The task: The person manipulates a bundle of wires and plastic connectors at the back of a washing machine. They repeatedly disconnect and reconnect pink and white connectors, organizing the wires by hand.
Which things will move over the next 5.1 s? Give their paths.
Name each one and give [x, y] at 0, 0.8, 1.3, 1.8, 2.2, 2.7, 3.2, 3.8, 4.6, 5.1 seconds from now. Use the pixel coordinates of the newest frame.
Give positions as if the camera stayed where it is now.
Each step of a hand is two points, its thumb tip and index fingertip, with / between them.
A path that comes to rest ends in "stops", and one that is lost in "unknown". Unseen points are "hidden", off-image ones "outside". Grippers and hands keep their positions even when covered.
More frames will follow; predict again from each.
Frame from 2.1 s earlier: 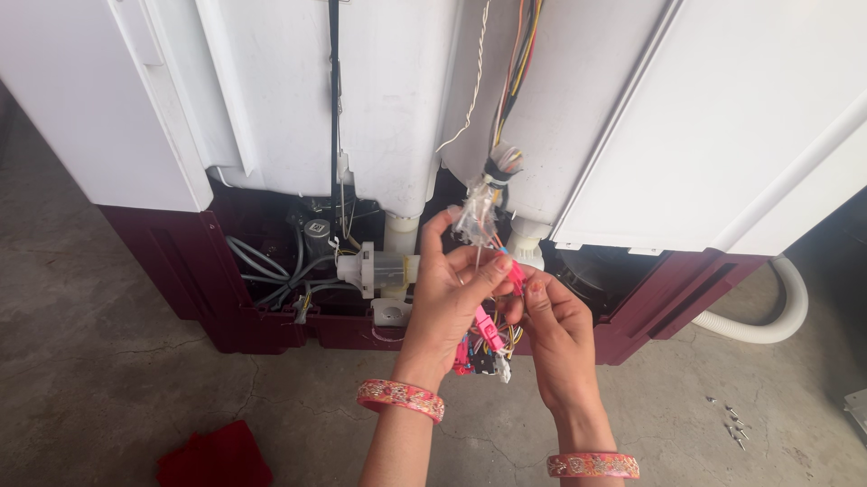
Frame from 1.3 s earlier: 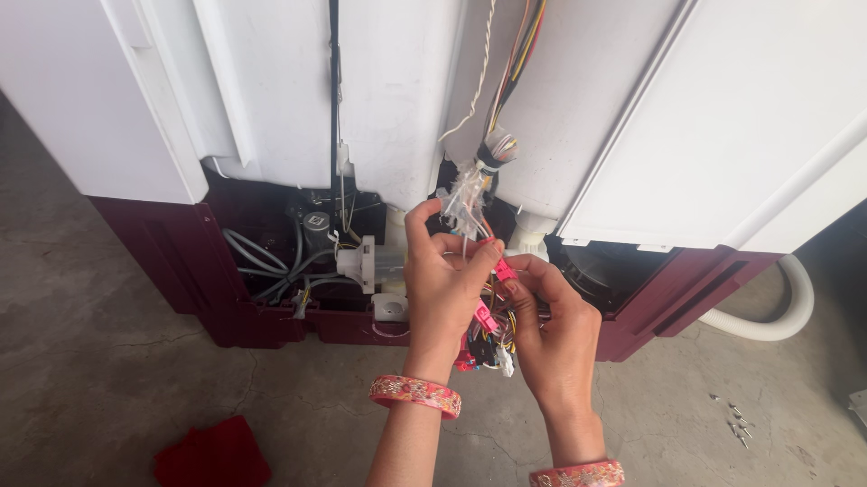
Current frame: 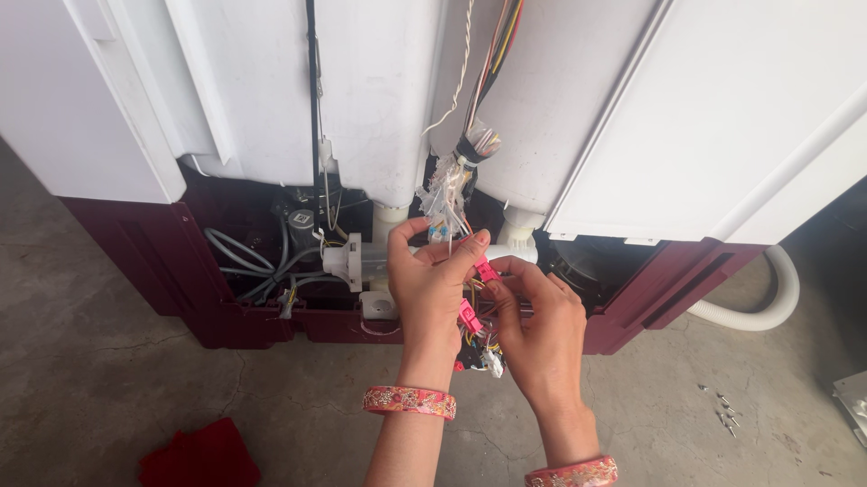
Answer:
bundle of coloured wires with plastic connectors: [473, 268] [479, 264] [486, 267] [494, 263] [499, 262] [502, 260] [500, 260] [471, 256] [457, 260] [445, 256]
left hand: [483, 235]/[434, 220] [478, 241]/[440, 206] [478, 250]/[457, 216] [491, 246]/[457, 217] [503, 246]/[464, 207] [512, 247]/[479, 209] [506, 248]/[475, 219] [467, 241]/[426, 208] [446, 241]/[424, 234] [449, 282]/[419, 248]
right hand: [499, 282]/[495, 264] [504, 284]/[495, 269] [516, 289]/[501, 277] [517, 292]/[514, 269] [519, 287]/[516, 267] [526, 282]/[525, 272] [516, 277]/[518, 267] [469, 284]/[453, 292] [461, 292]/[452, 286] [498, 300]/[487, 285]

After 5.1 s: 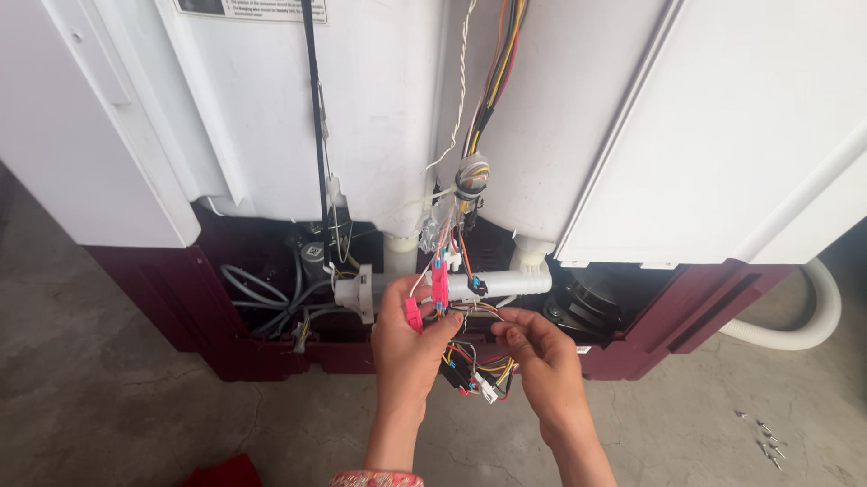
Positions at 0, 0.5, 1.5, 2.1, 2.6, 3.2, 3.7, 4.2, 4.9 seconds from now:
bundle of coloured wires with plastic connectors: [455, 287] [452, 291] [450, 294] [446, 295] [438, 290] [432, 270] [434, 275] [434, 277] [416, 288]
left hand: [459, 314]/[428, 279] [443, 315]/[434, 290] [453, 369]/[415, 351] [466, 363]/[445, 354] [483, 346]/[476, 347] [459, 251]/[461, 247] [462, 259]/[482, 265] [474, 267]/[486, 282] [408, 302]/[405, 291]
right hand: [511, 330]/[499, 314] [491, 330]/[483, 306] [500, 373]/[515, 375] [506, 366]/[511, 352] [531, 342]/[532, 323] [509, 306]/[507, 289] [493, 309]/[492, 290] [493, 307]/[494, 293] [492, 313]/[490, 305]

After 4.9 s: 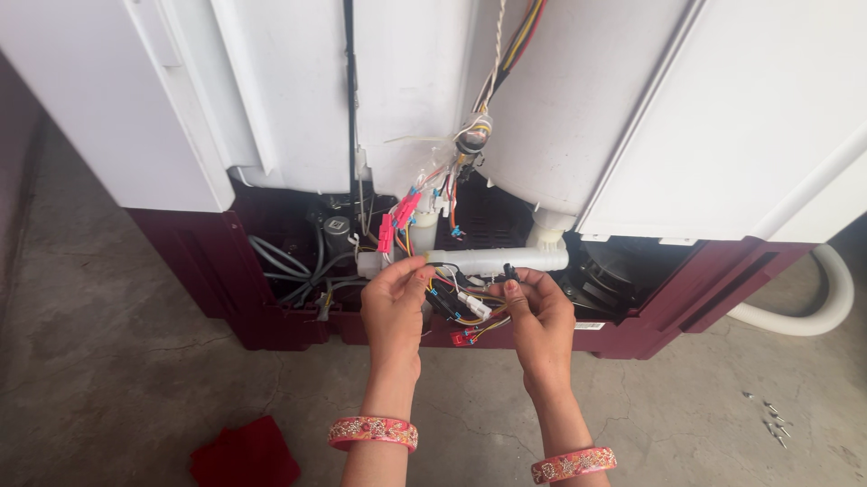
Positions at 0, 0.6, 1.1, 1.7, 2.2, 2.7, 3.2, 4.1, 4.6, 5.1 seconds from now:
bundle of coloured wires with plastic connectors: [436, 257] [453, 250] [444, 255] [461, 252] [457, 252] [458, 252] [455, 253] [448, 262] [448, 260] [461, 263]
left hand: [429, 270]/[425, 260] [482, 303]/[466, 282] [484, 294]/[481, 278] [496, 294]/[504, 287] [496, 299]/[501, 292] [497, 301]/[502, 292] [502, 301]/[504, 288] [441, 306]/[410, 279] [431, 290]/[402, 254] [443, 294]/[414, 256]
right hand: [511, 283]/[508, 275] [502, 304]/[501, 301] [524, 293]/[521, 285] [523, 305]/[517, 291] [514, 307]/[513, 294] [514, 307]/[512, 294] [516, 307]/[513, 291] [478, 293]/[479, 272] [453, 299]/[461, 252] [467, 294]/[469, 278]

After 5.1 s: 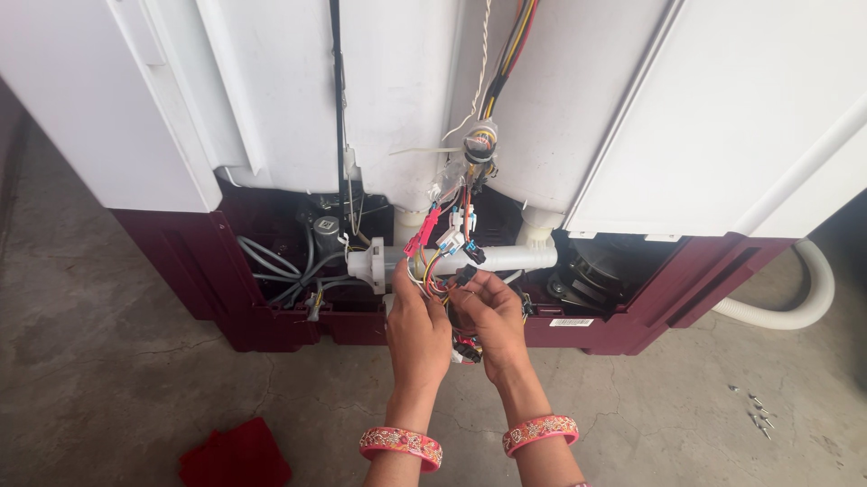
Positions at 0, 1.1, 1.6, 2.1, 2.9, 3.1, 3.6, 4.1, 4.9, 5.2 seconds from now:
bundle of coloured wires with plastic connectors: [450, 262] [484, 257] [486, 259] [473, 264] [475, 262] [470, 259] [469, 258] [466, 263] stops
left hand: [433, 294]/[403, 256] [495, 240]/[487, 233] [494, 237]/[495, 241] [475, 259]/[474, 256] [482, 258]/[472, 255] [477, 257]/[467, 255] [482, 257]/[475, 257] [464, 250]/[469, 250] [453, 246]/[468, 256] [448, 284]/[449, 272]
right hand: [457, 294]/[458, 277] [514, 280]/[508, 257] [509, 281]/[518, 278] [499, 281]/[507, 269] [501, 283]/[506, 268] [495, 279]/[500, 267] [493, 277]/[500, 265] [480, 292]/[480, 270] [471, 282]/[483, 271] [490, 286]/[497, 267]

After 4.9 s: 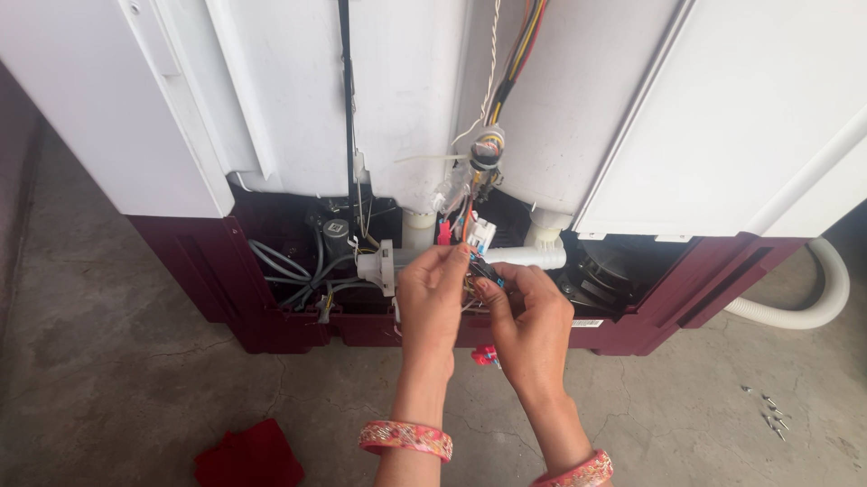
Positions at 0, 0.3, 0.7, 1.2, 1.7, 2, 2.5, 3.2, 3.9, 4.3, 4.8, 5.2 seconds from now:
bundle of coloured wires with plastic connectors: [471, 262] [474, 263] [474, 264] [474, 264] [487, 270] [484, 269] [476, 273] [490, 265] [471, 265] [458, 263] [455, 259] [466, 263]
left hand: [463, 244]/[478, 253] [458, 281]/[459, 270] [434, 327]/[429, 313] [499, 365]/[473, 318] [501, 344]/[486, 314] [477, 291]/[469, 285] [466, 277]/[464, 275] [494, 278]/[483, 281] [484, 322]/[497, 292] [453, 333]/[466, 299] [441, 338]/[457, 294] [448, 334]/[463, 300]
right hand: [482, 279]/[493, 268] [500, 283]/[507, 264] [560, 314]/[564, 295] [540, 344]/[543, 336] [559, 324]/[534, 320] [539, 324]/[541, 312] [500, 287]/[484, 281] [542, 282]/[523, 268] [556, 314]/[553, 306] [475, 355]/[480, 337] [461, 350]/[466, 327] [495, 342]/[483, 348]

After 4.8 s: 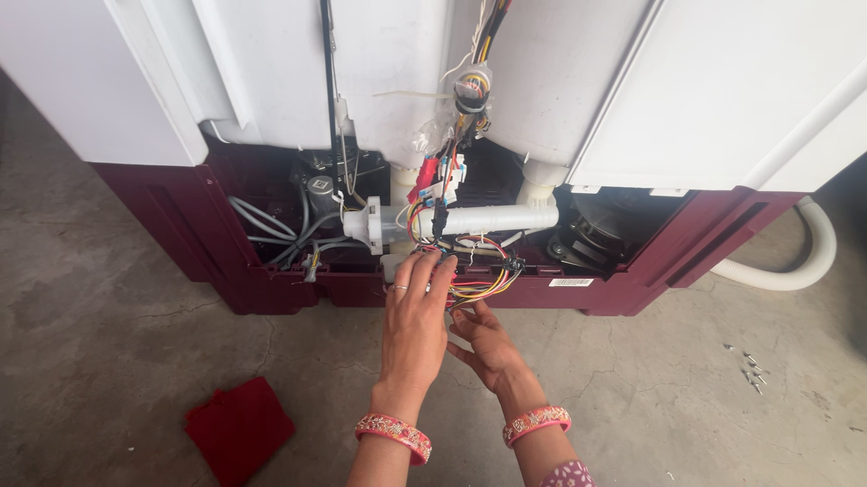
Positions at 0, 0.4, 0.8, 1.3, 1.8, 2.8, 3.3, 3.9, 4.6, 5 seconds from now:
bundle of coloured wires with plastic connectors: [447, 225] [458, 229] [457, 229] [450, 221] [455, 220] [475, 224] stops
left hand: [432, 303]/[449, 257] [439, 298]/[454, 264] [446, 290]/[455, 264] [463, 280]/[450, 250] [473, 265]/[453, 242] [483, 282]/[480, 250] [484, 282]/[479, 255] [473, 280]/[474, 253] [484, 276]/[473, 251] [469, 291]/[481, 253]
right hand: [454, 317]/[458, 294] [487, 309]/[475, 316] [497, 291]/[481, 295] [519, 268]/[505, 261] [515, 258]/[501, 252] [519, 278]/[516, 274] [518, 273]/[517, 269] [509, 272]/[515, 261] [525, 264]/[514, 260] [523, 256]/[515, 257]

